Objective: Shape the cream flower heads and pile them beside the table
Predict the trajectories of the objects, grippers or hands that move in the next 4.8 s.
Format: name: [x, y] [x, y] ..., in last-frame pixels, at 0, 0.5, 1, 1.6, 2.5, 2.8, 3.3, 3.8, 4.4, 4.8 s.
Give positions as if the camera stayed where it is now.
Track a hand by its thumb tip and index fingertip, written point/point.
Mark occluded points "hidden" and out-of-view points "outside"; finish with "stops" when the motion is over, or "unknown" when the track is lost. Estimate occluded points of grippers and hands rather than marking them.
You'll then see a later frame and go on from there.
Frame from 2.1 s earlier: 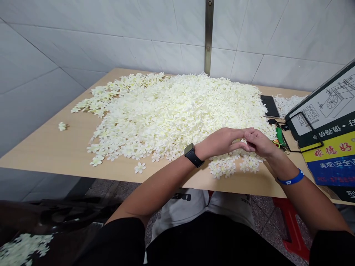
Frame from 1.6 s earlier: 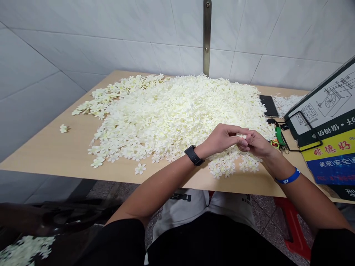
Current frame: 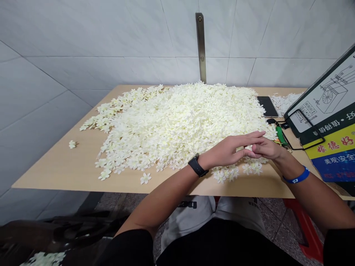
small stack of cream flower heads: [249, 149] [249, 141] [249, 143] [247, 142] [241, 132] stops
left hand: [255, 154]/[269, 142] [246, 142]/[263, 128] [248, 142]/[253, 139] [244, 143]/[253, 139] [243, 134]/[234, 139] [242, 128]/[230, 140] [241, 125]/[231, 138] stops
right hand: [250, 147]/[253, 156] [250, 139]/[249, 147] [250, 141]/[248, 152] [251, 140]/[250, 151] [243, 134]/[248, 141] [240, 132]/[247, 142] [239, 130]/[246, 140] stops

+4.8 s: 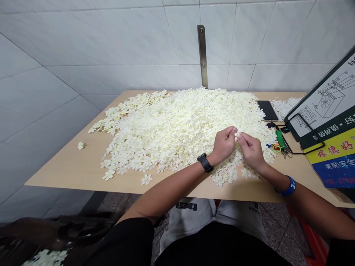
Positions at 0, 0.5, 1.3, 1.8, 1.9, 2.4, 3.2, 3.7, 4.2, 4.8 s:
small stack of cream flower heads: [237, 136] [240, 130] [237, 132] [242, 130] [242, 130] [238, 131] [241, 130] [244, 129] [239, 132] [237, 131]
left hand: [240, 127]/[231, 141] [239, 129]/[240, 129] [234, 129]/[233, 133] [224, 122]/[224, 123] [226, 124]/[227, 122] [234, 130]/[235, 134] [236, 131]/[237, 131] [234, 130]/[232, 128] [236, 132]/[239, 131] [233, 127]/[231, 133]
right hand: [239, 133]/[245, 145] [244, 128]/[243, 138] [236, 134]/[240, 132] [238, 131]/[243, 130] [239, 130]/[244, 130] [236, 133]/[241, 132] [241, 132]/[246, 131] [241, 130]/[247, 130] [235, 135]/[242, 134] [236, 133]/[241, 133]

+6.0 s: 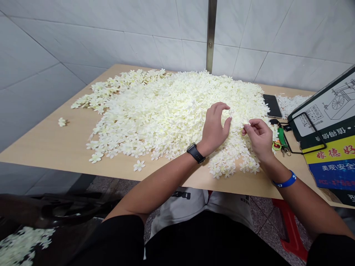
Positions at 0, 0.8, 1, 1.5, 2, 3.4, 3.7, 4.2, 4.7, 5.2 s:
small stack of cream flower heads: [246, 124] [244, 125] [246, 124] [241, 126] [246, 123] [247, 124] [248, 123] [245, 125] [243, 126] [239, 127]
left hand: [232, 116]/[231, 114] [231, 114]/[228, 121] [232, 117]/[235, 114] [237, 122]/[238, 126] [230, 112]/[228, 118] [239, 120]/[232, 123] [235, 120]/[237, 119] [241, 125]/[244, 123] [239, 124]/[240, 126] [236, 123]/[237, 126]
right hand: [244, 125]/[247, 125] [242, 126]/[245, 126] [243, 125]/[246, 125] [240, 127]/[243, 126] [244, 124]/[247, 125] [246, 125]/[250, 125] [247, 124]/[250, 124] [243, 127]/[246, 129] [241, 127]/[243, 127] [240, 129]/[241, 128]

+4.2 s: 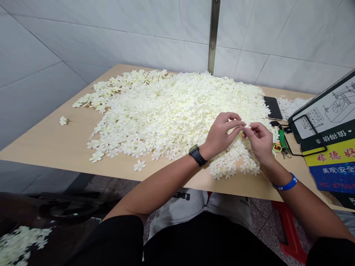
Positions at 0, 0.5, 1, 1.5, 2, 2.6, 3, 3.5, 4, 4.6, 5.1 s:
left hand: [243, 126]/[245, 125] [241, 125]/[242, 128] [238, 125]/[238, 128] [240, 127]/[239, 128] [241, 126]/[239, 130] [240, 125]/[238, 129] [227, 114]/[224, 124] [241, 127]/[243, 128] [242, 126]/[242, 129] [239, 124]/[239, 123] [241, 126]/[244, 127]

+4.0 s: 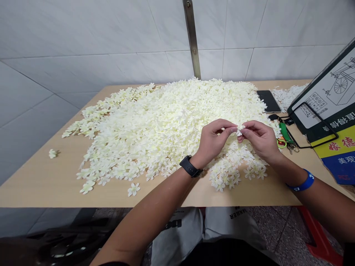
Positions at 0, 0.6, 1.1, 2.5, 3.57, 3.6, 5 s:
left hand: [237, 127]/[238, 130] [233, 125]/[233, 124] [236, 128]/[239, 128] [236, 128]/[241, 127] [235, 127]/[236, 127] [236, 128]/[237, 128] [215, 114]/[216, 122]

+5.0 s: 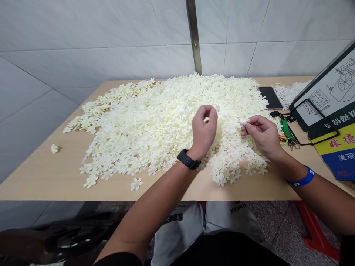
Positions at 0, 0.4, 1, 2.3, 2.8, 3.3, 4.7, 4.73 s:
left hand: [217, 110]/[218, 118] [236, 122]/[237, 122] [237, 122]/[240, 124] [237, 123]/[239, 125] [234, 119]/[233, 123] [221, 112]/[222, 115] [237, 123]/[238, 126] [237, 123]/[237, 126]

